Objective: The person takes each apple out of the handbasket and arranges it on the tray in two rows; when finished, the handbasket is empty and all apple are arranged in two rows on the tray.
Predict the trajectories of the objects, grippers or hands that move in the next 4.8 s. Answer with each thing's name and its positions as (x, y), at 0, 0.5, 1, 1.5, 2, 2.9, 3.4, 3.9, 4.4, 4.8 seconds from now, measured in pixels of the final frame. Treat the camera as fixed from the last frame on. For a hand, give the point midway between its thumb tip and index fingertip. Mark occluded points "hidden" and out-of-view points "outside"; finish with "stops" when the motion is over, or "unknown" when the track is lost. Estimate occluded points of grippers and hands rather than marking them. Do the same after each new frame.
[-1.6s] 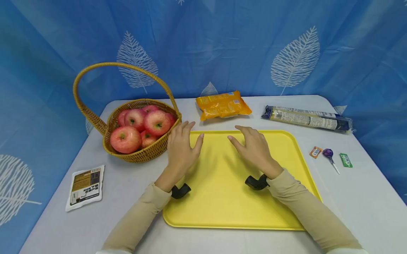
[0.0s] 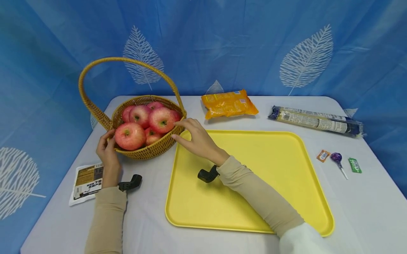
red apple: (162, 120) (162, 120) (162, 120) (160, 120) (161, 121) (162, 120) (168, 126) (179, 135) (186, 141) (186, 141)
right hand: (174, 131) (171, 119) (161, 116) (156, 120) (157, 119) (157, 121) (165, 126) (175, 135) (181, 141) (181, 140)

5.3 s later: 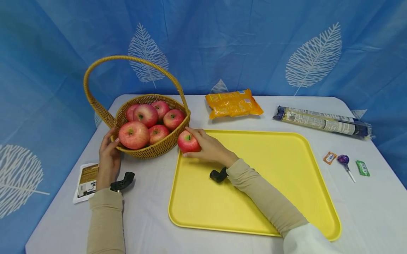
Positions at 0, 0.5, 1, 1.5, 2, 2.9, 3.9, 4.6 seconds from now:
right hand: (185, 141) (187, 139) (188, 133) (178, 134) (157, 141) (131, 131) (123, 134) (126, 136)

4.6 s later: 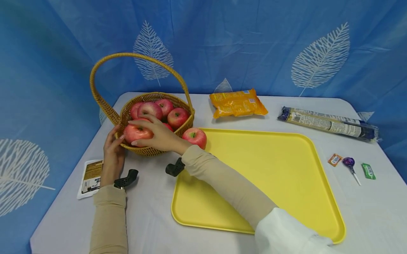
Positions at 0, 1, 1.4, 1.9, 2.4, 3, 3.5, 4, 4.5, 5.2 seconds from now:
orange-red apple: (138, 132) (144, 133) (157, 133) (196, 128) (227, 136) (230, 144) stops
right hand: (131, 133) (136, 130) (149, 130) (189, 125) (221, 133) (225, 142) (226, 142) (226, 141) (229, 133) (218, 126)

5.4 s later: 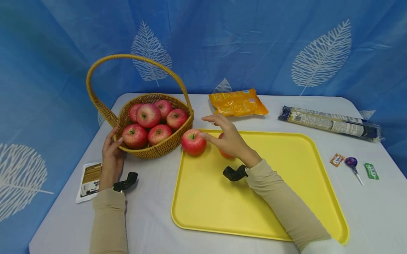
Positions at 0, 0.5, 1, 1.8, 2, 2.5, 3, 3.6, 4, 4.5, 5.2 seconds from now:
pink-red apple: (148, 116) (148, 116) (148, 116) (147, 116) (147, 116) (148, 115) (150, 113) (151, 112) (160, 116) (170, 121) (231, 119)
right hand: (203, 128) (168, 133) (149, 124) (145, 111) (144, 111) (142, 113) (141, 113) (145, 110) (153, 115) (165, 120) (230, 117)

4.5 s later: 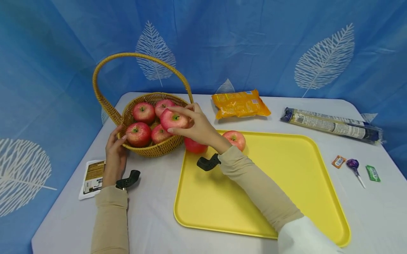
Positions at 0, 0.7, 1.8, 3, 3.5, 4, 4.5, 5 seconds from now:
pink-red apple: (175, 120) (235, 120) (266, 146) stops
right hand: (170, 119) (234, 117) (266, 143) (273, 141) (278, 137) (285, 132) (275, 135) (236, 140)

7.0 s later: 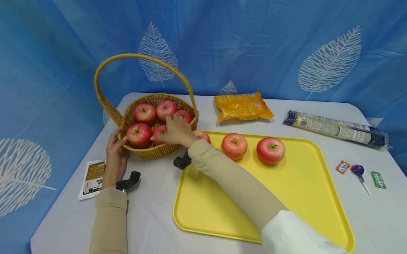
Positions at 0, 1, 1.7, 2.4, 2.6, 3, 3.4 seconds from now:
red apple: (162, 134) (161, 133) (159, 130) (161, 125) (161, 125) (162, 127) (173, 131)
right hand: (159, 127) (159, 129) (155, 127) (153, 121) (152, 121) (153, 124) (164, 129)

